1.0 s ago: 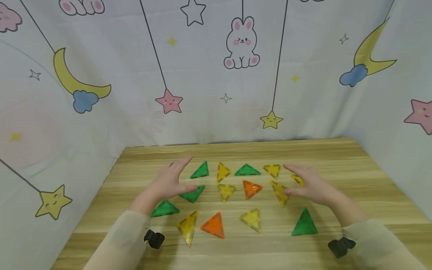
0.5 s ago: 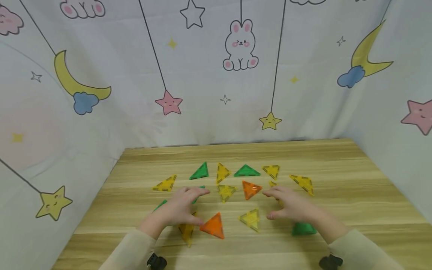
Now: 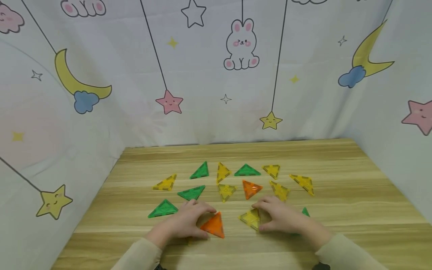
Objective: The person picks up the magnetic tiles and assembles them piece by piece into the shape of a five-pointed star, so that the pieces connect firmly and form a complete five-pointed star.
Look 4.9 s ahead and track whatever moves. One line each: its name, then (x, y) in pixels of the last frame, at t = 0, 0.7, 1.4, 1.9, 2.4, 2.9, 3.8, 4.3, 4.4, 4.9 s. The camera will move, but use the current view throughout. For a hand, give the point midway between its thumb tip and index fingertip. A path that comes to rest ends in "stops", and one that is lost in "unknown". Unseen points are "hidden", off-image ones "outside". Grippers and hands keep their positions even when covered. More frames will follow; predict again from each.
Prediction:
orange triangle tile: (215, 226) (219, 223) (223, 224) (224, 224) (225, 224) (217, 220) (218, 220) (218, 222) stops
small yellow triangle tile: (251, 219) (247, 224) (238, 224) (240, 223) (239, 224) (231, 217) (229, 214) stops
orange triangle tile: (251, 189) (251, 189) (251, 189) (250, 189) (249, 193) (254, 213) (245, 217) (239, 216) stops
left hand: (210, 221) (215, 220) (220, 221) (225, 222) (229, 222) (221, 216) stops
right hand: (250, 216) (245, 219) (236, 218) (246, 188) (243, 191) (246, 212) (238, 215) (232, 213) (231, 210) (226, 190)

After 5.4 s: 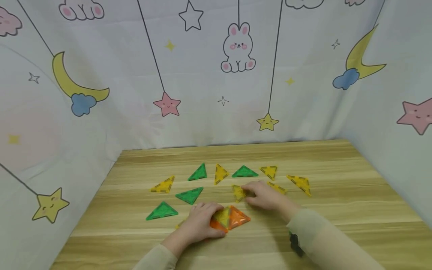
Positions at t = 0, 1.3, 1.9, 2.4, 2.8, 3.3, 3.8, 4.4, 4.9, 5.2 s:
orange triangle tile: (216, 224) (215, 218) (216, 214) (214, 219) (213, 215) (217, 217) (220, 221) stops
small yellow triangle tile: (223, 216) (225, 211) (223, 208) (221, 212) (218, 208) (220, 207) stops
orange triangle tile: (237, 218) (236, 215) (236, 210) (233, 215) (232, 209) (233, 205) stops
small yellow triangle tile: (238, 193) (258, 205) (259, 218) (252, 217) (251, 218) (248, 215) (246, 210) stops
left hand: (222, 218) (219, 213) stops
right hand: (239, 191) (249, 205) (249, 218) (243, 217) (242, 218) (239, 214) (237, 209) (238, 206) stops

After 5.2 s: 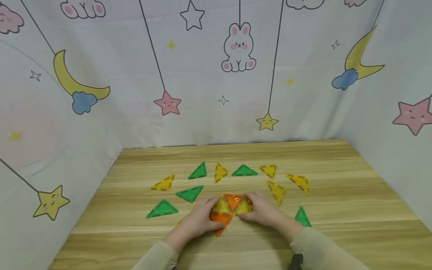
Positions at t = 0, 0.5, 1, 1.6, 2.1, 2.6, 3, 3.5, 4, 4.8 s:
small yellow triangle tile: (269, 170) (269, 170) (269, 170) (268, 170) (271, 170) (265, 171) (256, 194) (251, 217) (249, 219) (247, 217)
left hand: (219, 209) (207, 209) (208, 212) (216, 213) (217, 215) (217, 213) (218, 213) stops
right hand: (238, 203) (253, 190) (262, 170) (263, 167) (266, 169) (261, 170) (252, 193) (247, 213) stops

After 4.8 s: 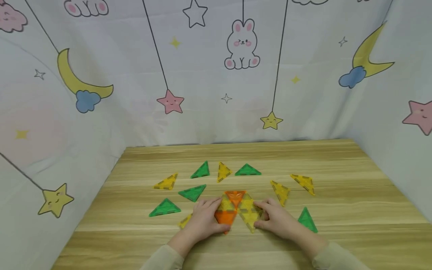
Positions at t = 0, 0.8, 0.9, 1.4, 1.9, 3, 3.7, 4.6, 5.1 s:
orange triangle tile: (226, 218) (227, 218) (226, 217) (226, 219) (226, 220) (225, 221) (228, 226) (230, 241) (230, 241)
small yellow triangle tile: (227, 204) (227, 204) (227, 204) (226, 204) (226, 205) (225, 205) (227, 210) (229, 222) (229, 222)
orange triangle tile: (235, 197) (236, 197) (236, 197) (236, 198) (236, 198) (235, 198) (237, 203) (239, 213) (239, 213)
small yellow triangle tile: (247, 203) (248, 203) (247, 203) (247, 204) (247, 204) (248, 204) (248, 208) (253, 220) (253, 220)
small yellow triangle tile: (250, 218) (249, 218) (249, 218) (250, 218) (250, 219) (250, 219) (252, 224) (257, 238) (257, 238)
left hand: (223, 211) (224, 212) (224, 211) (222, 211) (206, 217) (216, 212) (214, 212) (230, 191) (239, 177)
right hand: (249, 211) (249, 211) (249, 211) (249, 211) (250, 211) (251, 209) (246, 217) (276, 187) (273, 186)

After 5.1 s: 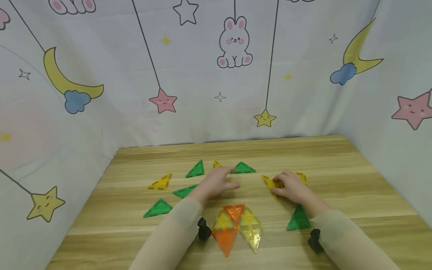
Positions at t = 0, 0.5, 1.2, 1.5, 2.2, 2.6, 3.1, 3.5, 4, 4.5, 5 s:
green triangle tile: (243, 168) (245, 168) (243, 179) (243, 179) (242, 183) (239, 184) (237, 186) (238, 185) (235, 183) stops
green triangle tile: (298, 221) (298, 221) (297, 225) (296, 220) (265, 200) (259, 189) (247, 185) (246, 187) (252, 186) (252, 186) hidden
long yellow triangle tile: (271, 184) (276, 177) (277, 176) (277, 176) (277, 176) (277, 176) (277, 176) (277, 176) (278, 178) (274, 180) (273, 187)
left hand: (234, 176) (240, 177) (233, 177) (236, 175) (236, 183) (236, 184) (234, 188) (236, 184) (254, 177) (258, 179) (266, 186)
right hand: (267, 184) (274, 177) (286, 212) (283, 216) (258, 196) (251, 186) (240, 181) (244, 177) (279, 178) (275, 182) (273, 185)

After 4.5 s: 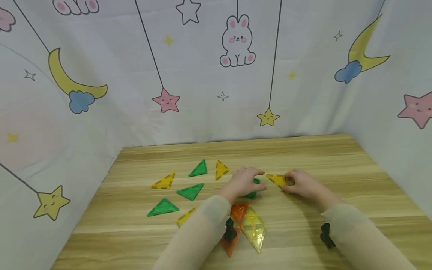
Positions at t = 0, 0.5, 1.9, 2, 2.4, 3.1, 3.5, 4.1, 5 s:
long yellow triangle tile: (300, 178) (300, 178) (302, 180) (301, 181) (297, 183) (287, 184) (285, 184) (282, 188) hidden
left hand: (261, 179) (269, 186) (269, 183) (267, 182) (267, 183) (269, 183) (272, 184) (266, 182) (206, 175)
right hand: (278, 181) (276, 184) (298, 181) (298, 182) (291, 182) (279, 182) (277, 182) (277, 180) (255, 175)

